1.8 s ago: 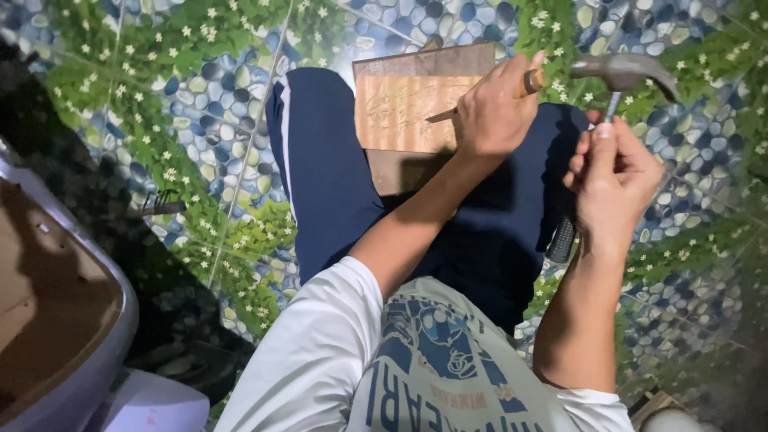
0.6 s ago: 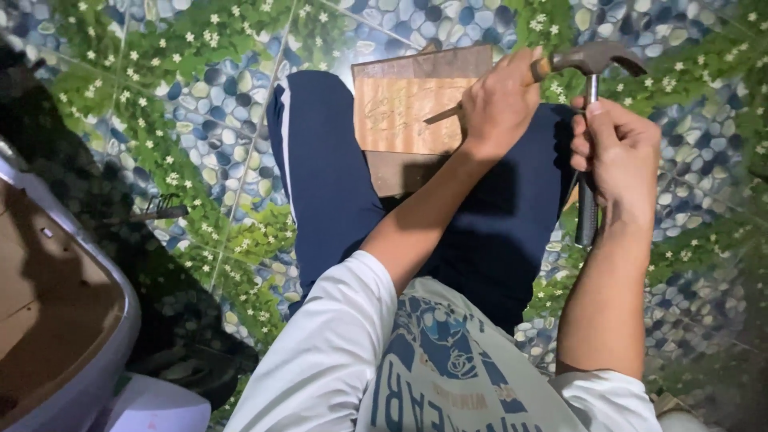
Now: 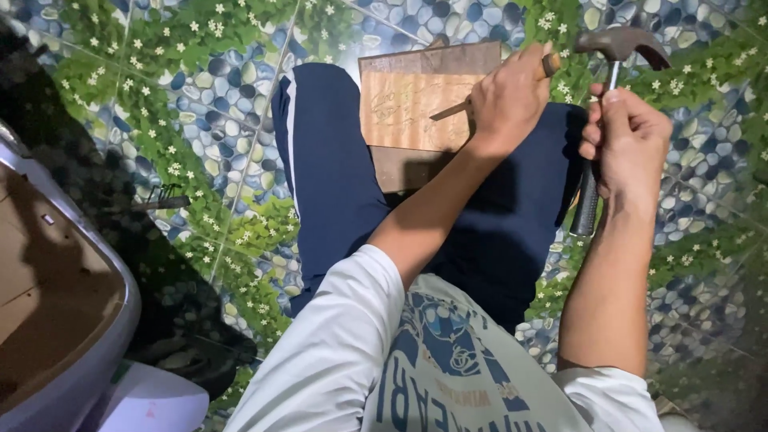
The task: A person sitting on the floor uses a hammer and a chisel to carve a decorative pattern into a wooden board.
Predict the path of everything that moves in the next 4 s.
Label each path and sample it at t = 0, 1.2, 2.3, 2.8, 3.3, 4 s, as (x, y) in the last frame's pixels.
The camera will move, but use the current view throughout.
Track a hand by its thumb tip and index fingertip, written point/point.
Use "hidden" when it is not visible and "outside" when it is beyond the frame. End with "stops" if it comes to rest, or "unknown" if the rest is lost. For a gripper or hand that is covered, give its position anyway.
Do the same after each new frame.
claw hammer with black grip: (608, 94) (602, 97) (607, 89) (613, 90) (599, 99) (544, 171)
wooden-handled chisel: (496, 91) (495, 89) (492, 89) (493, 90) (492, 100) (549, 238)
left hand: (541, 75)/(542, 60) (541, 73)/(536, 61) (536, 75)/(534, 53) (540, 74)/(535, 56) (533, 87)/(535, 75) (600, 241)/(603, 233)
right hand: (607, 90)/(587, 92) (603, 95)/(582, 98) (601, 88)/(583, 90) (606, 89)/(591, 90) (595, 100)/(579, 97) (542, 176)/(529, 169)

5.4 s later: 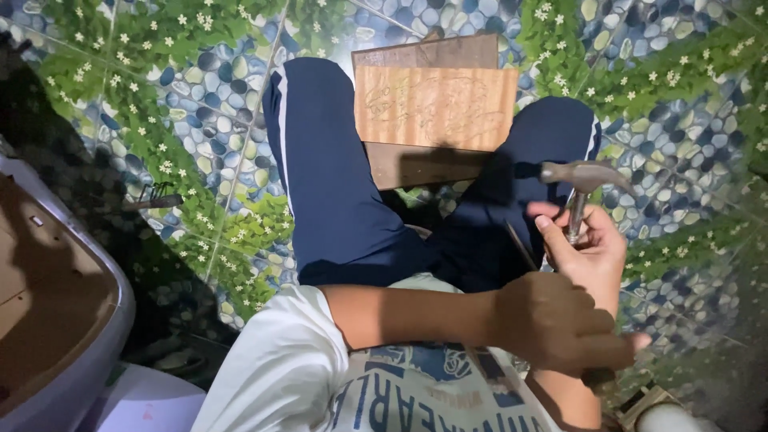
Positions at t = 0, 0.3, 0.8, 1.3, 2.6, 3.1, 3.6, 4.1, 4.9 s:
claw hammer with black grip: (576, 218) (561, 228) (594, 232) (579, 205) (617, 128) (661, 171) (659, 170) (652, 167) (650, 163)
wooden-handled chisel: (554, 302) (538, 274) (503, 198) (506, 177) (516, 99) (515, 97) stops
left hand: (619, 335)/(646, 339) (616, 312)/(609, 306) (557, 209)/(544, 212) (569, 183)/(543, 184) (574, 86)/(553, 107) (583, 76)/(560, 90) (582, 72)/(560, 84) stops
right hand: (543, 217)/(563, 230) (528, 225)/(547, 237) (573, 246)/(570, 231) (556, 200)/(557, 192) (617, 129)/(594, 125) (665, 168)/(640, 160) (663, 169)/(639, 156) (655, 167)/(631, 158) (653, 164)/(629, 154)

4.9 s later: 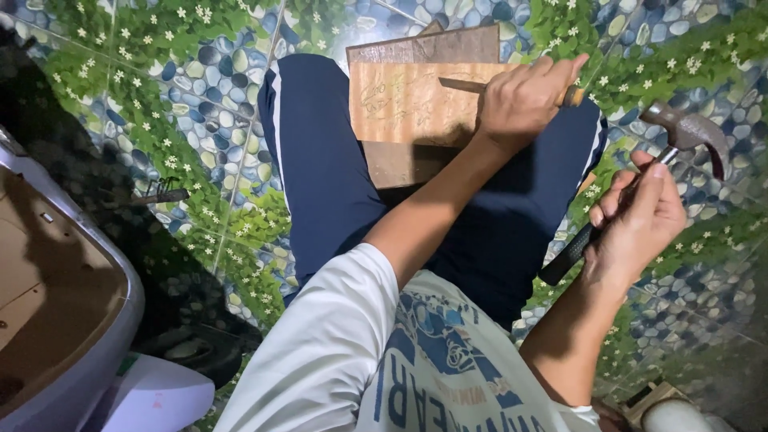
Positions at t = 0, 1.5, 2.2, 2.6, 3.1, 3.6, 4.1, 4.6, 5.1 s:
claw hammer with black grip: (655, 167) (609, 135) (625, 117) (633, 111) (633, 110) (615, 107) (608, 108) (627, 126) (629, 131)
wooden-handled chisel: (511, 90) (513, 83) (518, 78) (511, 78) (512, 77) (514, 71) (508, 73) (523, 82) (516, 79)
left hand: (583, 65)/(557, 86) (572, 60)/(574, 42) (573, 56)/(581, 39) (562, 58)/(569, 42) (557, 59)/(572, 37) (566, 48)/(572, 35) (559, 46)/(565, 35) (568, 67)/(587, 41) (552, 64)/(579, 36)
right hand: (658, 169)/(633, 156) (614, 134)/(587, 132) (629, 108)/(601, 111) (639, 102)/(611, 103) (639, 101)/(612, 104) (619, 97)/(591, 104) (609, 98)/(584, 105) (633, 121)/(607, 121) (635, 126)/(608, 124)

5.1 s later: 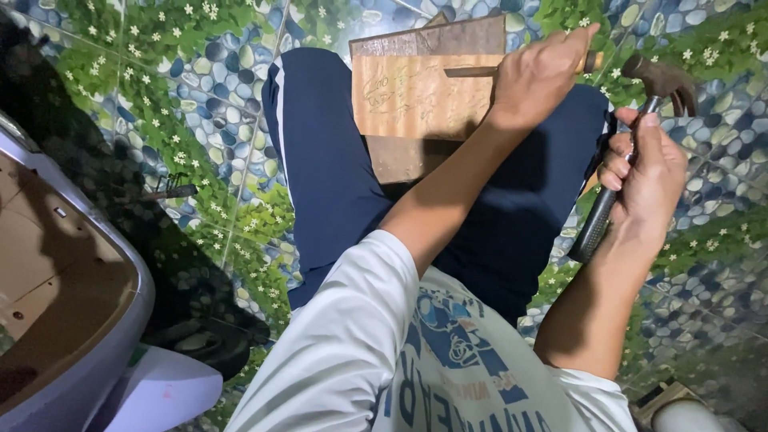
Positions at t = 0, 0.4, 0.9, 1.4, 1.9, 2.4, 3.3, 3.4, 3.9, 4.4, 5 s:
claw hammer with black grip: (642, 120) (641, 118) (627, 130) (626, 127) (627, 128) (627, 126) (617, 125) (623, 129) (587, 156) (563, 186) (622, 204)
wooden-handled chisel: (524, 68) (522, 75) (522, 75) (519, 75) (519, 74) (520, 69) (514, 71) (514, 75) (497, 147) (482, 154) (543, 161)
left hand: (562, 52)/(591, 22) (572, 57)/(584, 35) (565, 58)/(588, 35) (569, 56)/(585, 36) (562, 57)/(584, 32) (584, 41)/(573, 39) (574, 42)/(569, 39) (547, 57)/(582, 31) (559, 143)/(551, 144) (535, 148)/(509, 161) (471, 136)/(438, 96)
right hand: (649, 114)/(620, 113) (649, 112)/(619, 110) (630, 126)/(605, 126) (630, 121)/(603, 123) (629, 120)/(602, 123) (629, 120)/(603, 122) (618, 118)/(592, 123) (625, 122)/(599, 124) (566, 156)/(560, 162) (524, 186)/(540, 183) (590, 196)/(598, 200)

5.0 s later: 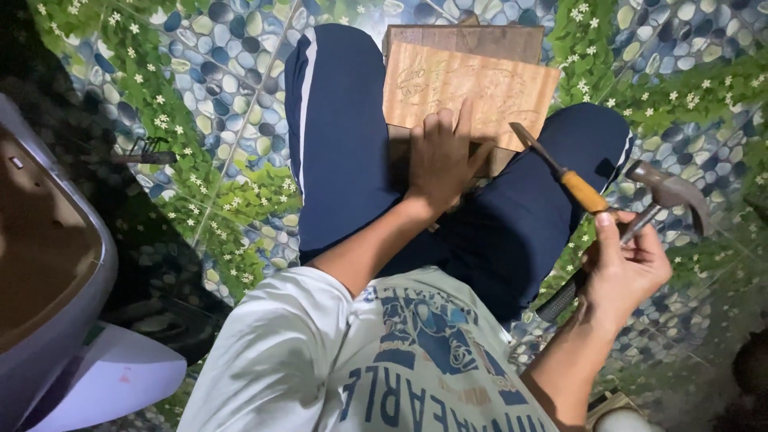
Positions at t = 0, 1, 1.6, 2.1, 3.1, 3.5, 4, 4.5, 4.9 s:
claw hammer with black grip: (636, 224) (636, 229) (606, 222) (568, 235) (560, 240) (574, 267) (549, 291) (536, 294) (537, 297)
wooden-handled chisel: (564, 175) (563, 176) (533, 179) (498, 201) (506, 183) (497, 187) (483, 191) (471, 192) (476, 186)
left hand: (496, 141)/(469, 98) (487, 155)/(451, 101) (514, 220)/(525, 156) (554, 221)/(552, 215) (563, 227)/(535, 211) (550, 209)/(524, 215) (537, 222)/(505, 223) (521, 222)/(487, 224) (522, 218)/(498, 219)
right hand: (606, 213)/(612, 218) (614, 218)/(614, 225) (578, 212)/(583, 217) (542, 230)/(554, 228) (533, 228)/(542, 231) (568, 270)/(553, 266) (544, 304)/(547, 283) (534, 306)/(526, 282) (536, 309)/(521, 280)

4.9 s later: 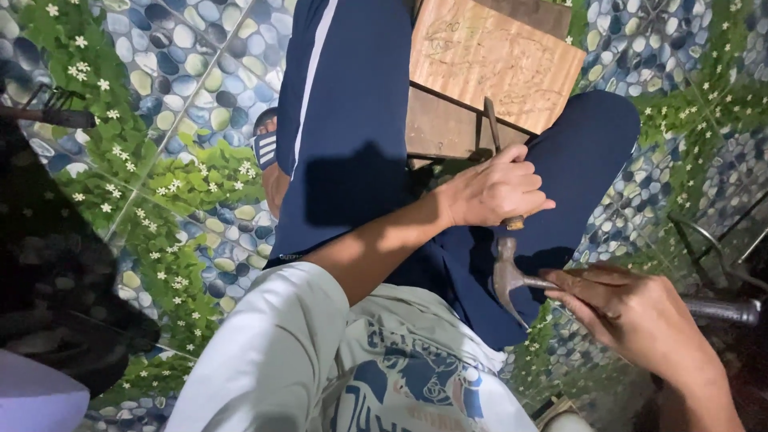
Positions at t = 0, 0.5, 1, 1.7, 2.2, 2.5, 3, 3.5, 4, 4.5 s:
claw hammer with black grip: (564, 288) (560, 279) (598, 257) (519, 35) (498, 70) (492, 68) (663, 107) (603, 254) (614, 247) (631, 226)
wooden-handled chisel: (502, 164) (499, 162) (500, 161) (504, 169) (503, 196) (502, 200) (514, 194) (526, 194) (536, 187) (548, 175)
light wooden board with carved pattern: (494, 62) (494, 62) (494, 62) (490, 68) (485, 98) stops
left hand: (554, 199)/(524, 202) (551, 198)/(524, 201) (550, 199)/(519, 202) (538, 186)/(522, 206) (541, 210)/(528, 229) (536, 214)/(523, 233) (568, 220)/(555, 223) (574, 217)/(567, 215) (597, 219)/(573, 206) (620, 190)/(593, 188)
right hand: (561, 302)/(546, 270) (563, 292)/(545, 267) (599, 276)/(591, 247) (511, 45)/(530, 50) (492, 82)/(510, 84) (486, 79)/(504, 84) (624, 119)/(630, 86) (586, 253)/(583, 244) (581, 223)/(602, 231) (605, 203)/(615, 221)

